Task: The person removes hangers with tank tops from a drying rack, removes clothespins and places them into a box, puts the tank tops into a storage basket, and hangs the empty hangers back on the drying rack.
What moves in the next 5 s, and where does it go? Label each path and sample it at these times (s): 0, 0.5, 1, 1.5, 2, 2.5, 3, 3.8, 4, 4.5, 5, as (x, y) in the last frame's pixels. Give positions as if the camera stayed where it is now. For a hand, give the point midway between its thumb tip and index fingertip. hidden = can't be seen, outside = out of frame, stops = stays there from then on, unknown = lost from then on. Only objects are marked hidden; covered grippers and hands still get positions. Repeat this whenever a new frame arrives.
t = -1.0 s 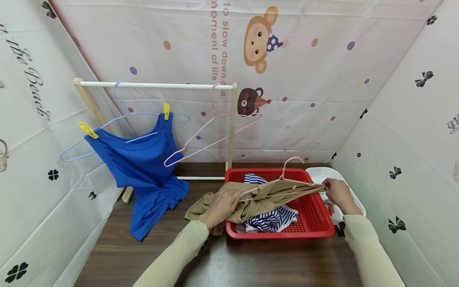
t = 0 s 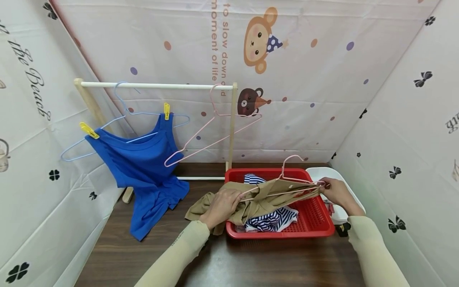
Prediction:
khaki tank top: (255, 201) (254, 202) (255, 203) (255, 205) (255, 205) (246, 206) stops
left hand: (242, 201) (243, 201) (248, 198) (263, 191) (258, 194) (238, 191) (219, 198) (212, 217) (214, 217) (211, 215) (233, 204)

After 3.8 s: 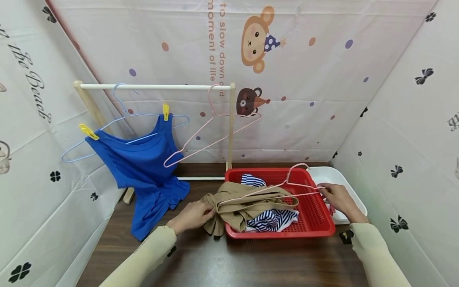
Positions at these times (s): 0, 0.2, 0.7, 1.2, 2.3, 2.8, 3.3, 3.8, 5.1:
pink wire hanger: (280, 190) (278, 190) (277, 191) (276, 191) (270, 181) (258, 177) (248, 173) (237, 169) (196, 150)
left hand: (211, 217) (214, 217) (211, 215) (232, 205) (227, 196) (217, 192) (207, 192) (194, 189) (153, 185)
right hand: (321, 190) (321, 190) (319, 191) (318, 191) (318, 195) (319, 199) stops

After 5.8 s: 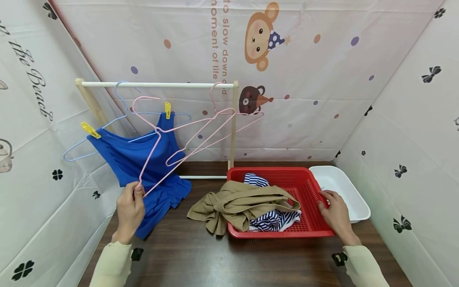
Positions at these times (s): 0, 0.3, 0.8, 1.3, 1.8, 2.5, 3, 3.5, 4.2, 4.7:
pink wire hanger: (174, 143) (172, 143) (182, 141) (194, 133) (200, 127) (215, 128) (215, 128) (204, 128) stops
pink wire hanger: (218, 128) (218, 128) (218, 128) (218, 128) (218, 128) (218, 128) (215, 131) (206, 131) stops
left hand: (139, 187) (137, 188) (142, 179) (150, 168) (155, 154) (173, 148) (173, 149) (166, 151) (157, 153) (187, 173)

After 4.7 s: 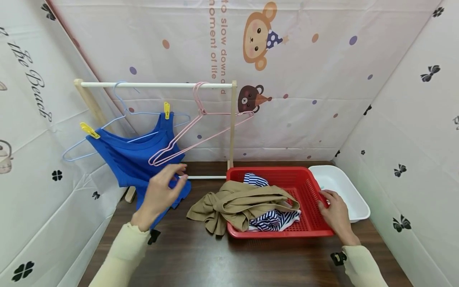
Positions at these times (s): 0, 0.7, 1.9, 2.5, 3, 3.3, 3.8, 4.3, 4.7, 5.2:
khaki tank top: (244, 203) (245, 203) (247, 203) (251, 203) (250, 203) (249, 203) (249, 202) (249, 200) (253, 201) (256, 205)
left hand: (185, 173) (217, 206) (232, 191) (250, 204) (234, 195) (224, 199) (222, 204) (223, 188) (240, 178) (256, 201)

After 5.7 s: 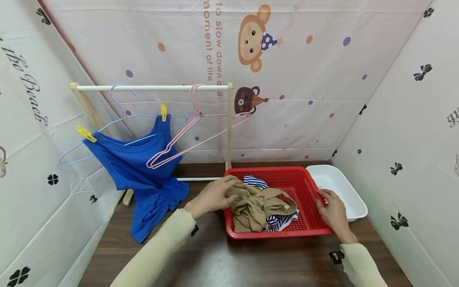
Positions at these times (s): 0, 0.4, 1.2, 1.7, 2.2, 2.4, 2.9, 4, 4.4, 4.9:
left hand: (241, 192) (229, 192) (233, 185) (247, 186) (241, 185) (235, 181) (213, 172) (117, 141) (73, 135) (54, 139)

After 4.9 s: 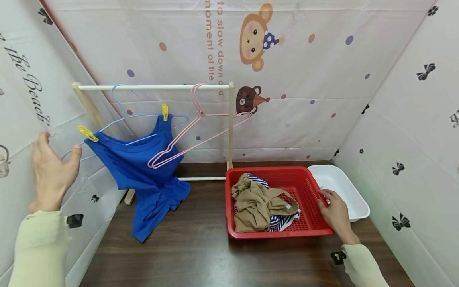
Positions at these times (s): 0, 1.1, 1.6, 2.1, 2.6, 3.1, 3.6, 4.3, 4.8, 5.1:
blue tank top pinned to a blue hanger: (144, 168) (145, 169) (146, 171) (146, 167) (148, 167) (152, 176) (155, 183) (161, 190) (166, 194) (169, 195)
left hand: (56, 138) (95, 147) (100, 154) (94, 152) (93, 155) (98, 168) (103, 176) (119, 189) (131, 194) (135, 197)

